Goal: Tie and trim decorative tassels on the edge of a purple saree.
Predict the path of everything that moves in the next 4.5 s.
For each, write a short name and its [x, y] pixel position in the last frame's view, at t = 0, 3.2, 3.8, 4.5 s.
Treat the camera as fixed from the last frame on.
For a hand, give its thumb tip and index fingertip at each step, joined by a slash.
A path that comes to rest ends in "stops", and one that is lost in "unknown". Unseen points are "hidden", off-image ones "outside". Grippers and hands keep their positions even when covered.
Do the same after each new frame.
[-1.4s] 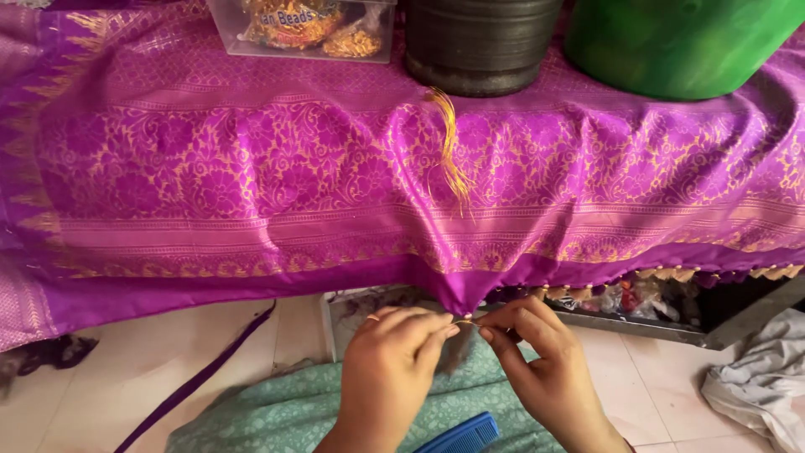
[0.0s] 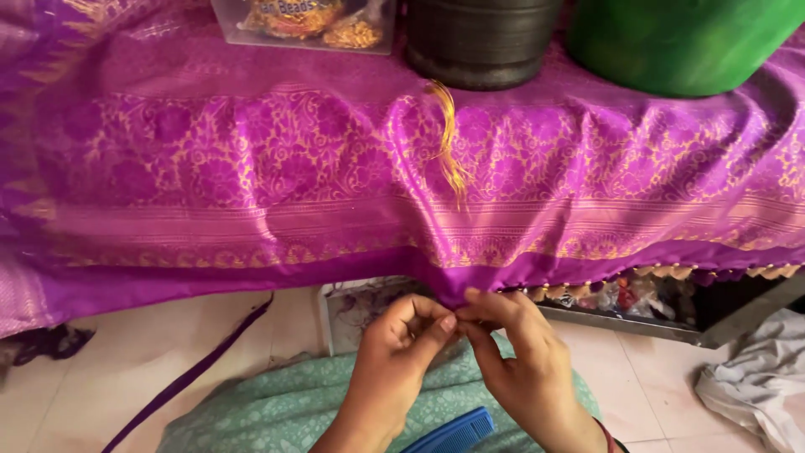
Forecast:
black-handled scissors: hidden [544, 406] [590, 392] [544, 315]
purple saree with gold border: [402, 176] [390, 163] [378, 157] [391, 158]
peach silk thread bundle: [453, 337] [441, 336] [424, 328] [435, 307]
gold thread strand: [458, 321] [441, 309] hidden hidden
left hand: [450, 322]/[453, 324] [431, 314]/[432, 314] [437, 283]/[436, 287] [439, 303]/[454, 302]
right hand: [467, 325]/[473, 292] outside/[596, 435] outside/[623, 438] [574, 382]/[587, 333]

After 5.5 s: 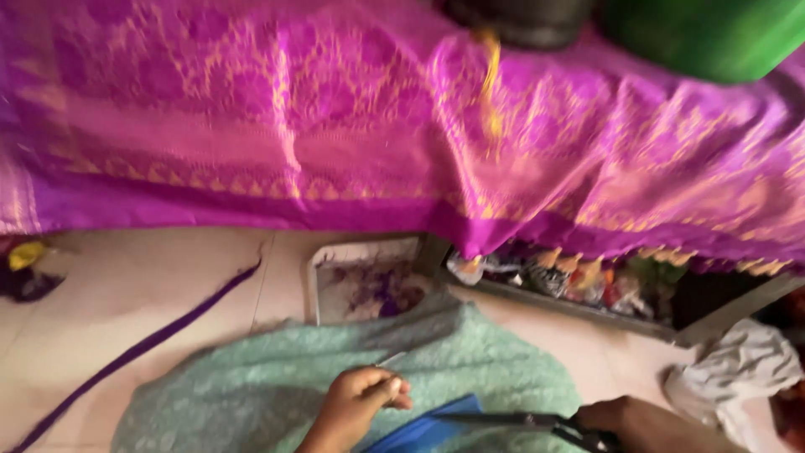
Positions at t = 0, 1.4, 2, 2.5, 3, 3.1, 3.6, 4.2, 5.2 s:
purple saree with gold border: [421, 120] [421, 120] [447, 131] [449, 132] [450, 132] [449, 133] [460, 117] [464, 128] [453, 126]
peach silk thread bundle: [392, 384] [481, 318] [515, 321] [492, 314] [489, 308] [490, 309] [549, 251] [525, 257] [597, 217]
left hand: [395, 382]/[403, 388] [500, 349]/[522, 328] [467, 249]/[469, 244] [481, 276]/[479, 259] [496, 273]/[500, 267] [490, 274]/[495, 275] [482, 254]/[488, 272] [490, 252]/[508, 264] [471, 238]/[477, 270]
right hand: outside/[601, 445] [492, 347]/[492, 336] [511, 324]/[508, 319] [495, 297]/[488, 297] [493, 288]/[484, 295] [493, 289]/[484, 292] [540, 258]/[555, 249] [546, 250]/[553, 249] [754, 191]/[762, 204]

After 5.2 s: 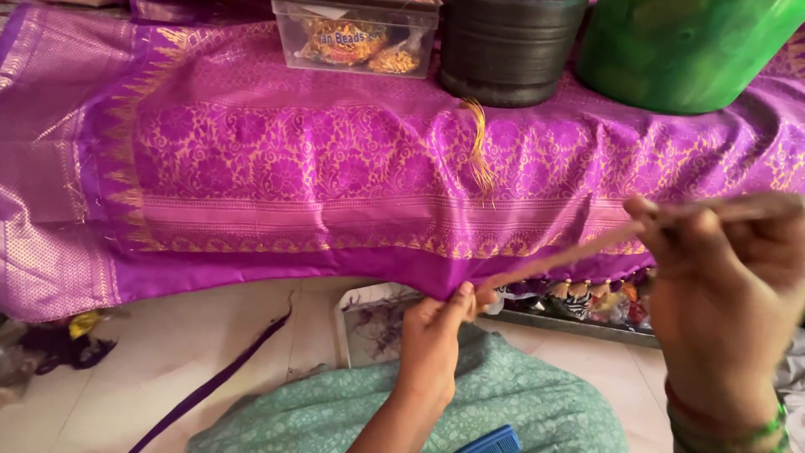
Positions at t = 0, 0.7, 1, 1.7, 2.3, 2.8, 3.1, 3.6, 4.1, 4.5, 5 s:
blue plastic comb: [493, 443] [493, 443] [493, 443] outside [549, 295] [541, 317] [538, 344] [509, 427] stops
purple saree with gold border: [440, 179] [423, 182] [436, 187] [432, 182] [422, 179] [428, 188] [431, 188] [439, 194] [431, 188] [432, 202] [449, 194]
peach silk thread bundle: [572, 255] [465, 314] [475, 317] [455, 330] [443, 351] [449, 318] [456, 329] [464, 336] [465, 342] [473, 332] [488, 334]
left hand: [463, 284]/[472, 315] [466, 310]/[478, 314] [464, 300]/[463, 290] [464, 286]/[465, 309] [460, 287]/[464, 298] [460, 290]/[459, 297] [460, 289]/[467, 297] [477, 306]/[488, 318] [462, 336]/[474, 345] [473, 315]/[483, 319] [488, 315]/[492, 317]
right hand: [706, 220]/[716, 232] [498, 299]/[473, 303] [481, 313]/[475, 322] outside [535, 318]/[514, 298] [513, 342]/[500, 339] [514, 366]/[498, 367] outside/[469, 436] [481, 309]/[467, 329] [474, 333]/[481, 311] [491, 330]/[479, 318]

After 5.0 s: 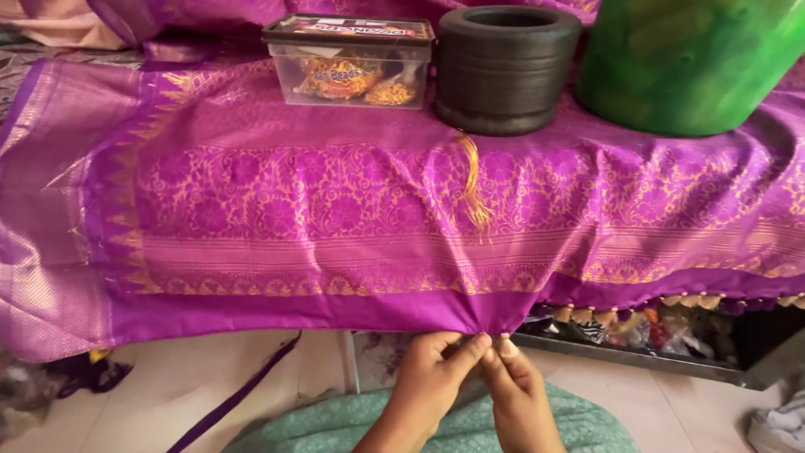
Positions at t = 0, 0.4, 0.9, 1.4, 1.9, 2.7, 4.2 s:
purple saree with gold border: [434, 216] [430, 214] [436, 220] [435, 218] [438, 218] [425, 203] [417, 204]
peach silk thread bundle: [484, 359] [491, 375] [479, 367] [480, 377] [481, 389] [473, 362] [465, 344]
gold thread strand: hidden hidden hidden hidden [488, 298] [482, 343] [494, 356]
left hand: [481, 341]/[486, 342] [483, 329]/[496, 336] [490, 333]/[492, 349] [487, 334]/[491, 344] [484, 340]/[497, 350] [473, 332]/[484, 339] [454, 320]/[470, 328]
right hand: [488, 353]/[476, 341] [493, 282]/[509, 277] [500, 299]/[505, 296] [448, 243]/[464, 232] [509, 389]/[509, 387] [508, 398]/[489, 361] [541, 391]/[529, 377]

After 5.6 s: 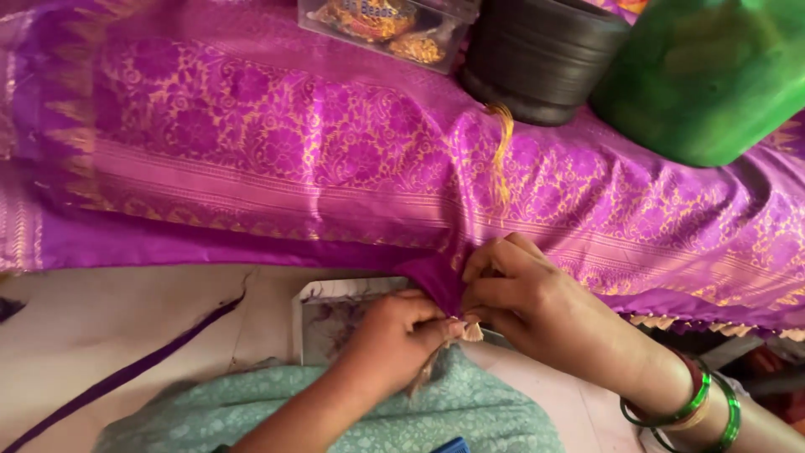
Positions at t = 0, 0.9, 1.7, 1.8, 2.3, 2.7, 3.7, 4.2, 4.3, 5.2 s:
purple saree with gold border: [447, 176] [451, 166] [475, 176] [471, 174] [442, 171] [457, 180] [454, 187] [454, 190] [452, 191] [445, 193]
peach silk thread bundle: [430, 362] [435, 341] [438, 329] [438, 327] [440, 319] [446, 323] [461, 334] [446, 336] [447, 336] [460, 323]
left hand: [456, 328]/[449, 330] [446, 319]/[452, 318] [461, 314]/[466, 301] [454, 309]/[454, 302] [441, 308]/[444, 301] [442, 316]/[443, 300] [465, 327]/[449, 328] [442, 307]/[430, 314] [446, 308]/[436, 322] [462, 339]/[458, 336]
right hand: [475, 318]/[470, 307] [455, 309]/[454, 291] [462, 283]/[455, 275] [465, 290]/[464, 279] [489, 333]/[480, 326] [449, 289]/[442, 286] [469, 321]/[465, 329] [466, 327]/[462, 326] [464, 329]/[464, 329] [468, 322]/[472, 315]

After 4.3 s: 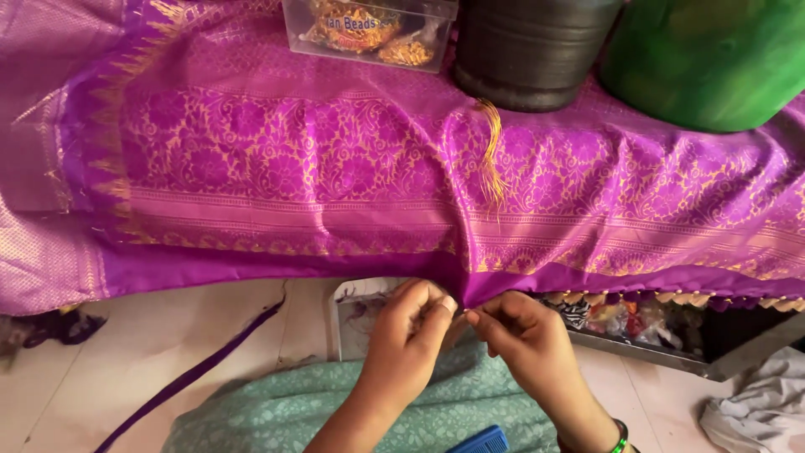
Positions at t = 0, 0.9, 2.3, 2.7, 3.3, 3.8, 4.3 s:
purple saree with gold border: [447, 182] [439, 185] [436, 186] [431, 188] [439, 192] [417, 193] [426, 192]
peach silk thread bundle: [455, 330] [464, 317] hidden [465, 322] [481, 330] [465, 332] [464, 352]
gold thread strand: [462, 311] [464, 310] [459, 314] [465, 316] [478, 321] [464, 323] [472, 322]
left hand: [449, 304]/[440, 318] [468, 333]/[463, 331] [453, 327]/[452, 319] [468, 335]/[464, 333] [468, 342]/[465, 339] [474, 352]/[474, 337] [444, 332]/[454, 308]
right hand: [473, 321]/[475, 321] [475, 315]/[479, 307] [478, 324]/[469, 303] [481, 328]/[481, 312] [497, 319]/[498, 312] [474, 344]/[470, 339] [490, 334]/[489, 323]

